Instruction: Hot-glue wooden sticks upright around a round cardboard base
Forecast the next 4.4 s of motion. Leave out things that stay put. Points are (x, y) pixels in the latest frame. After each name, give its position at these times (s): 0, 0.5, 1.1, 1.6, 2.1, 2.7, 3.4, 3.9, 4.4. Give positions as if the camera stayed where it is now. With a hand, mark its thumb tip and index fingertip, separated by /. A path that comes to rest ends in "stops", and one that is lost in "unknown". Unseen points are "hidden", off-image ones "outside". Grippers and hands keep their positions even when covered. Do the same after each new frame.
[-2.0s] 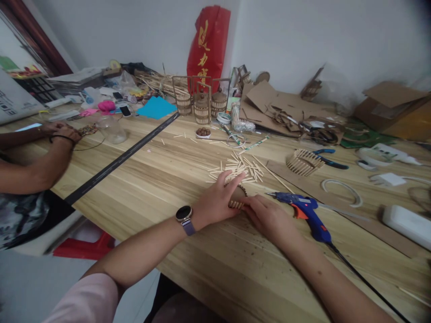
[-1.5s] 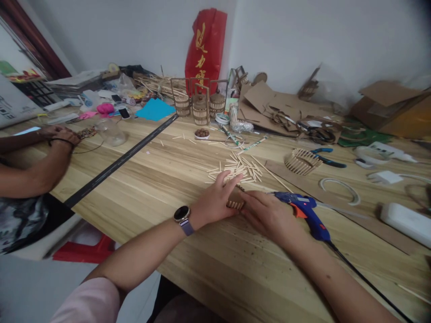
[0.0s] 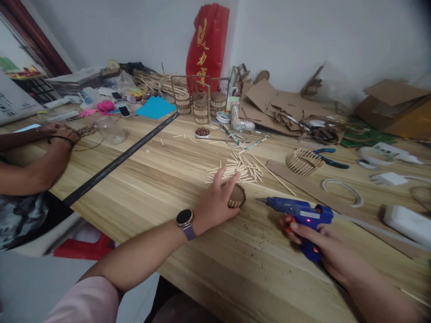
blue hot glue gun: (303, 214) (281, 222) (277, 223) (277, 223) (277, 223) (281, 218) (295, 199) stops
right hand: (286, 221)/(282, 224) (268, 226)/(263, 222) (266, 226)/(262, 221) (265, 226)/(263, 221) (266, 226)/(264, 221) (267, 220)/(265, 216) (304, 207)/(303, 212) (252, 182)/(247, 186) (244, 177)/(244, 182)

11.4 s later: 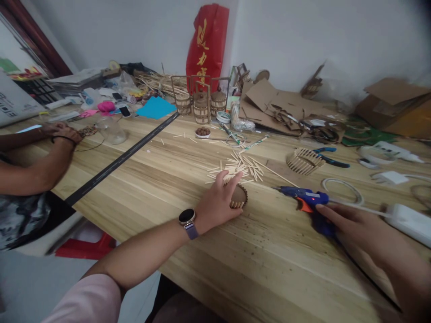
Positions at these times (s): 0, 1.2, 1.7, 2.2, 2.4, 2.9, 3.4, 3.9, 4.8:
blue hot glue gun: (310, 200) (310, 201) (310, 201) (310, 201) (310, 201) (310, 201) (310, 201) (306, 198) (309, 211)
right hand: (316, 203)/(314, 212) (262, 205)/(258, 206) (254, 203)/(253, 207) (249, 206)/(245, 208) (248, 206)/(245, 208) (248, 204)/(245, 207) (248, 206)/(243, 206) (307, 203)/(316, 209) (292, 221)/(295, 230)

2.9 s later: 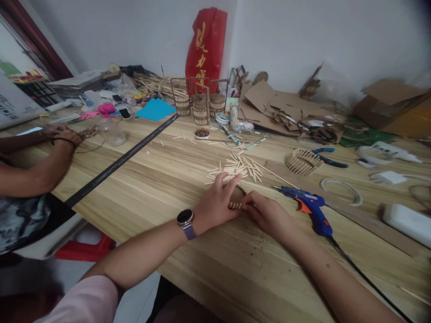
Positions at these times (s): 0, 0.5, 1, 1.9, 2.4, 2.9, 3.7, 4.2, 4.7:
blue hot glue gun: (308, 202) (308, 202) (305, 198) (307, 211) (282, 219) (276, 219) (276, 220) (295, 206) (303, 205)
right hand: (247, 205)/(244, 208) (247, 206)/(242, 207) (305, 203)/(315, 209) (290, 221)/(294, 230) (269, 224)/(263, 221) (265, 223)/(263, 225) (265, 223)/(261, 223) (279, 209)/(277, 217) (313, 204)/(312, 213)

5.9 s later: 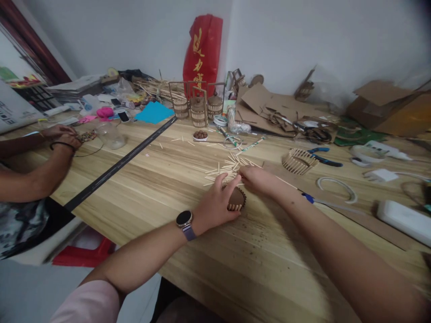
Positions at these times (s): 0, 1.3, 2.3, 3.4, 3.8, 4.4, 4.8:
blue hot glue gun: (307, 197) (307, 197) (307, 197) (307, 197) (299, 202) (306, 202) (289, 219)
right hand: (236, 181)/(237, 177) (246, 208)/(242, 213) (242, 206)/(243, 214) (269, 200)/(263, 190) (299, 214)/(307, 221) (293, 215)/(290, 212) (272, 223)/(269, 221)

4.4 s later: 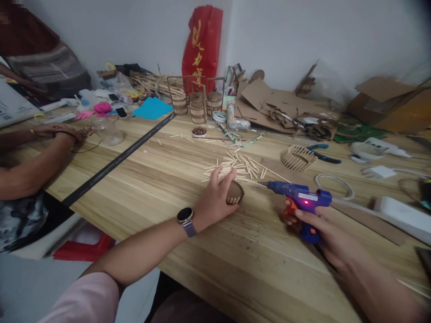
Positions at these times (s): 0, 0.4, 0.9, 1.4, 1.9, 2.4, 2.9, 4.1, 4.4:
blue hot glue gun: (303, 197) (286, 214) (276, 216) (275, 215) (274, 215) (289, 205) (301, 204) (310, 200) (310, 200)
right hand: (290, 211)/(287, 207) (270, 219)/(267, 216) (264, 220)/(259, 218) unknown

